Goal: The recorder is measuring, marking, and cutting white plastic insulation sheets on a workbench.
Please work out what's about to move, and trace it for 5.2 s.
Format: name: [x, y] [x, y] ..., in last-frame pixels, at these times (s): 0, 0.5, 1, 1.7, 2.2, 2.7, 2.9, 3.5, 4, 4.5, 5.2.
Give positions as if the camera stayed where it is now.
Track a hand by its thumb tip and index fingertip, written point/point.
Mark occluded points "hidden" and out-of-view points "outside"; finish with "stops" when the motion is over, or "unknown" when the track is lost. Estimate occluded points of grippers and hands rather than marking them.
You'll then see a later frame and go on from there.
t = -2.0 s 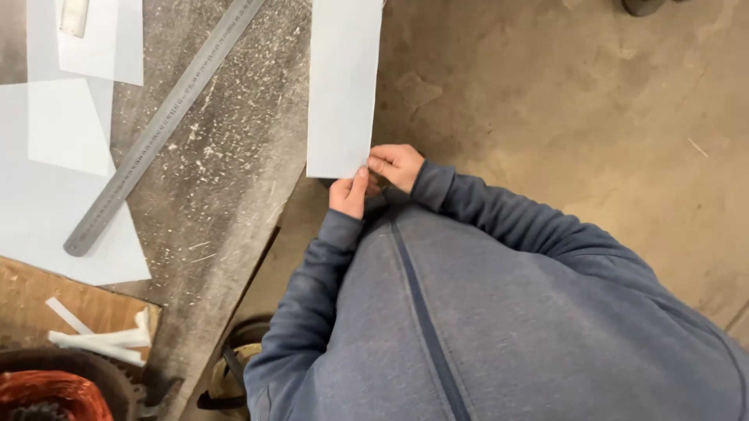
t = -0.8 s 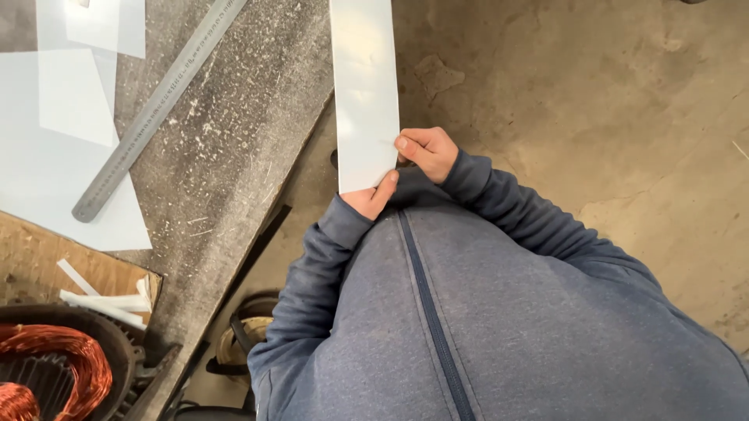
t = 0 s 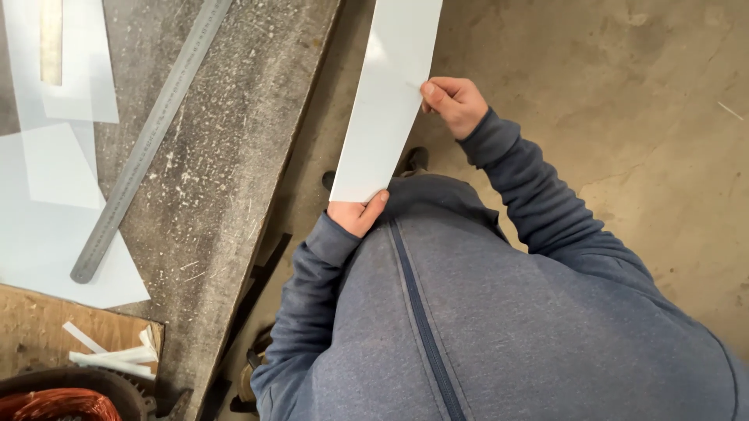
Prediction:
long white plastic strip: [390, 82] [451, 87] [478, 83] [441, 52] [466, 74] [369, 87] [378, 84] [382, 67] [401, 53] outside [442, 58]
thin dark metal rod: hidden hidden hidden hidden hidden hidden [414, 134] [442, 138] [470, 142] [466, 109] [460, 67]
left hand: [384, 195]/[385, 180] [410, 200]/[411, 185] [424, 196]/[423, 192] [442, 158]/[442, 162] [434, 179]/[431, 183] [385, 174]/[389, 194] [395, 160]/[401, 174] [444, 155]/[442, 146] [477, 130]/[462, 119] outside [401, 132]/[402, 115]
right hand: [427, 87]/[421, 106] [517, 44]/[507, 73] [584, 12]/[573, 41] [454, 131]/[442, 147] [532, 21]/[523, 54] [527, 51]/[521, 66] [432, 129]/[426, 145] [429, 134]/[428, 132] [479, 146]/[500, 139] [497, 177]/[502, 172] [462, 81]/[453, 90]

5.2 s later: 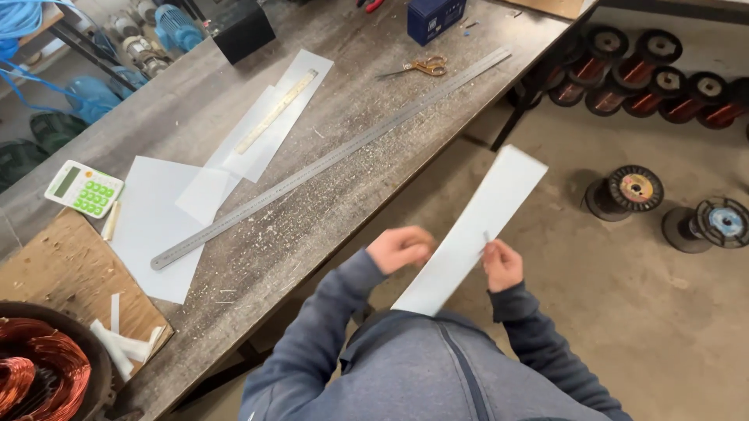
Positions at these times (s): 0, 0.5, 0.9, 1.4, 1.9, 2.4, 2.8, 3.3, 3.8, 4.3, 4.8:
long white plastic strip: [475, 228] [478, 218] [477, 210] [451, 215] [436, 217] [428, 216] [450, 222] [466, 230] [430, 222] [443, 204] [399, 217]
thin dark metal rod: [487, 239] [505, 216] [497, 223] hidden hidden hidden hidden hidden [447, 263] [444, 268] [441, 273]
left hand: [426, 254]/[431, 245] [435, 320]/[444, 289] [436, 285]/[439, 279] [423, 274]/[428, 272] [420, 274]/[423, 268] [426, 275]/[426, 279] [423, 291]/[418, 299] [423, 299]/[417, 303] [422, 283]/[418, 292] [447, 291]/[445, 285] [445, 264]/[439, 259]
right hand: [486, 247]/[478, 253] [501, 223]/[487, 235] [506, 230]/[495, 244] [443, 267]/[436, 262] [428, 272]/[423, 267] [440, 259]/[438, 273] [475, 228]/[472, 247] [540, 188]/[534, 206] [461, 251]/[451, 263] [452, 267]/[456, 271] [442, 279]/[455, 279]

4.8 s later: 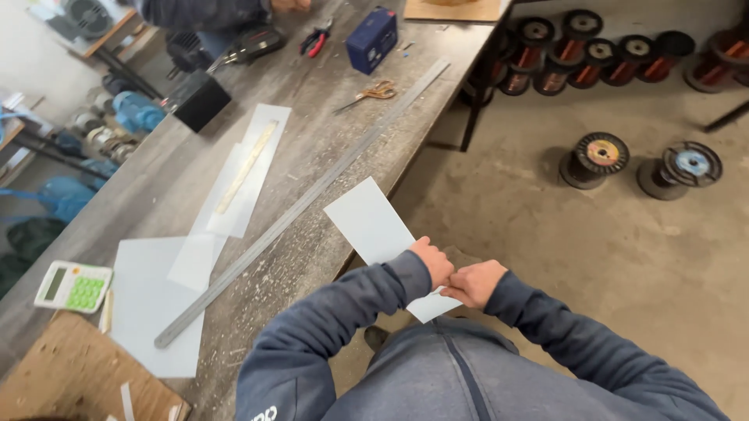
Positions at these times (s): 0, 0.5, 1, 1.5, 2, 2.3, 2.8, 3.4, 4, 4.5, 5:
long white plastic strip: [389, 243] [366, 237] [314, 245] [385, 234] [445, 195] [426, 206] [428, 212] [435, 237] [321, 231] [302, 159] [307, 165]
thin dark metal rod: [443, 288] [440, 297] [437, 274] [435, 255] [434, 239] hidden hidden hidden hidden [475, 269] [434, 230]
left hand: [444, 278]/[437, 274] [432, 277]/[421, 266] [374, 255]/[363, 250] [432, 266]/[429, 263] [422, 287]/[421, 276] [417, 285]/[420, 282] [423, 288]/[425, 295] [413, 316]/[409, 329] [340, 297]/[343, 304] [303, 205]/[323, 222] [306, 221]/[294, 207]
right hand: [445, 294]/[457, 290] [446, 296]/[467, 293] [467, 300]/[481, 304] [429, 278]/[428, 276] [440, 243]/[436, 256] [428, 262]/[421, 270] [424, 279]/[422, 283] [482, 199]/[482, 215] [502, 277]/[505, 280] [479, 270]/[485, 277] [462, 305]/[467, 301]

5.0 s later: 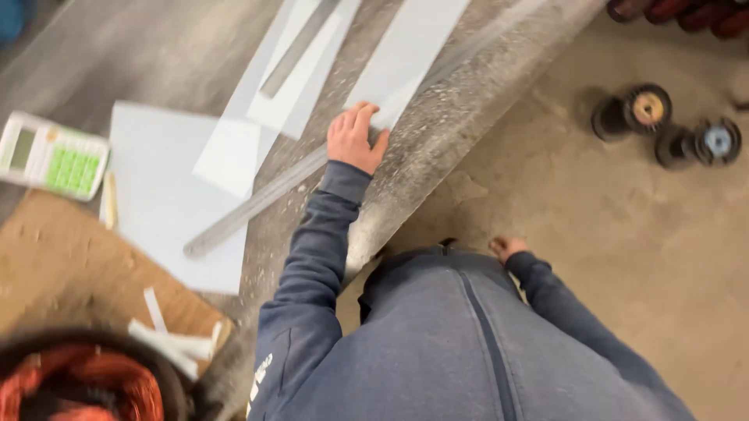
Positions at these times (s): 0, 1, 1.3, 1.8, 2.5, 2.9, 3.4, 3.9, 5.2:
long white plastic strip: [407, 49] [345, 146] [345, 141] [338, 131] [416, 95] [429, 116] [418, 80] [464, 102] [387, 107]
gold-handled scissors: outside outside outside outside [542, 96] [525, 70] [526, 49] [561, 45] [504, 104]
thin dark metal rod: [501, 163] [443, 5] outside outside outside outside outside outside hidden
left hand: [385, 129]/[374, 107] [398, 194]/[362, 175] [394, 149]/[351, 123] [389, 111]/[372, 60] [462, 125]/[484, 70] [507, 134]/[534, 81] [444, 166]/[449, 156] [449, 125]/[445, 108] [474, 75]/[478, 81]
right hand: [490, 240]/[493, 235] outside outside outside [533, 131]/[527, 124] [521, 115]/[519, 89] [511, 83]/[516, 62] [543, 86]/[549, 61] [516, 142]/[503, 132]

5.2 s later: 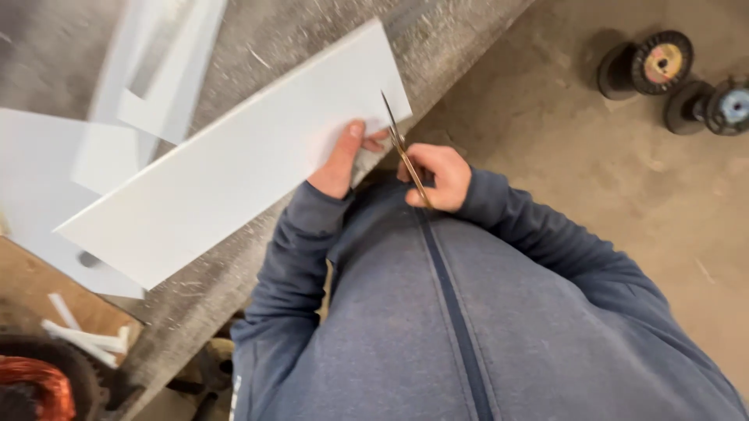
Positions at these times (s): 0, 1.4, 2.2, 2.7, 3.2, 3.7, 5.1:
long white plastic strip: [240, 166] [264, 162] [255, 169] [258, 182] [254, 185] [250, 181] [260, 183]
gold-handled scissors: [400, 147] [405, 149] [405, 151] [406, 156] [406, 156] [402, 154] [390, 136]
left hand: [353, 121]/[370, 118] [368, 122]/[393, 125] [370, 127]/[395, 126] [377, 131]/[396, 127] [374, 136]/[394, 130] [369, 136]/[388, 135] [368, 148]/[388, 153]
right hand: [407, 199]/[407, 173] [410, 201]/[415, 183] [414, 204]/[420, 189] [414, 206]/[419, 192] [412, 208]/[418, 195] [409, 207]/[416, 197] [395, 178]/[394, 169]

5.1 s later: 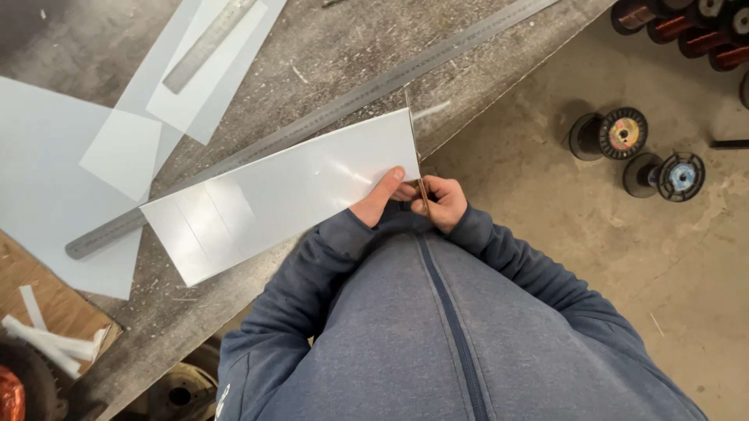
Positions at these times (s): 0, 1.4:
long white plastic strip: [287, 193] [285, 154]
gold-handled scissors: [418, 164] outside
left hand: [395, 172]/[410, 180] [381, 182]/[383, 157]
right hand: [412, 204]/[410, 197] [390, 170]/[391, 148]

